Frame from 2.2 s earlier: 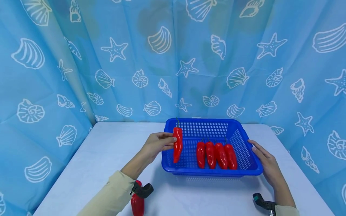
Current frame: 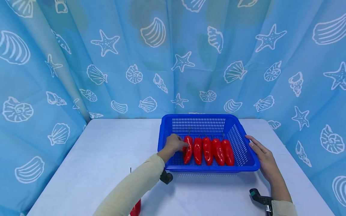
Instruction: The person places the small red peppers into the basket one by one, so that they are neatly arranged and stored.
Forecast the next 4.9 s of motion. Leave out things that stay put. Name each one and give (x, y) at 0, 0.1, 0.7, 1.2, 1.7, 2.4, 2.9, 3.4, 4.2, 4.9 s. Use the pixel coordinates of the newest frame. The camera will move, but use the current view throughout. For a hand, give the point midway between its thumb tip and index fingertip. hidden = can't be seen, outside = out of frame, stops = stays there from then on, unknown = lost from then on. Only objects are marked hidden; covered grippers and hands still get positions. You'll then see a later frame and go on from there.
small red pepper: (136, 207) (136, 207) (136, 207) (136, 207) (136, 207) (136, 207) (136, 207) (136, 207) (127, 200) (127, 202)
left hand: (188, 143) (188, 144) (189, 143) (188, 136) (178, 135) (149, 148) (138, 158) (130, 167) (133, 178) (135, 180)

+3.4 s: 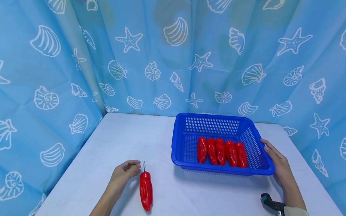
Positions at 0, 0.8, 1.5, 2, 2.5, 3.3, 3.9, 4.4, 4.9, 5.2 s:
small red pepper: (146, 191) (146, 191) (146, 192) (148, 188) (150, 177) (164, 155) (176, 142) (183, 139) (191, 137) (195, 138)
left hand: (144, 161) (146, 172) (148, 174) (150, 170) (152, 159) (162, 139) (173, 129) (180, 125) (187, 125) (192, 127)

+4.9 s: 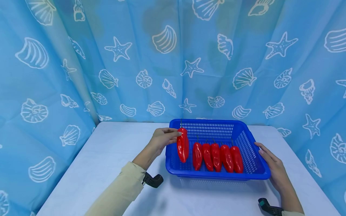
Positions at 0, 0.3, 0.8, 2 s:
small red pepper: (183, 145) (187, 146) (193, 150) (186, 156)
left hand: (181, 131) (185, 133) (193, 137) (193, 140)

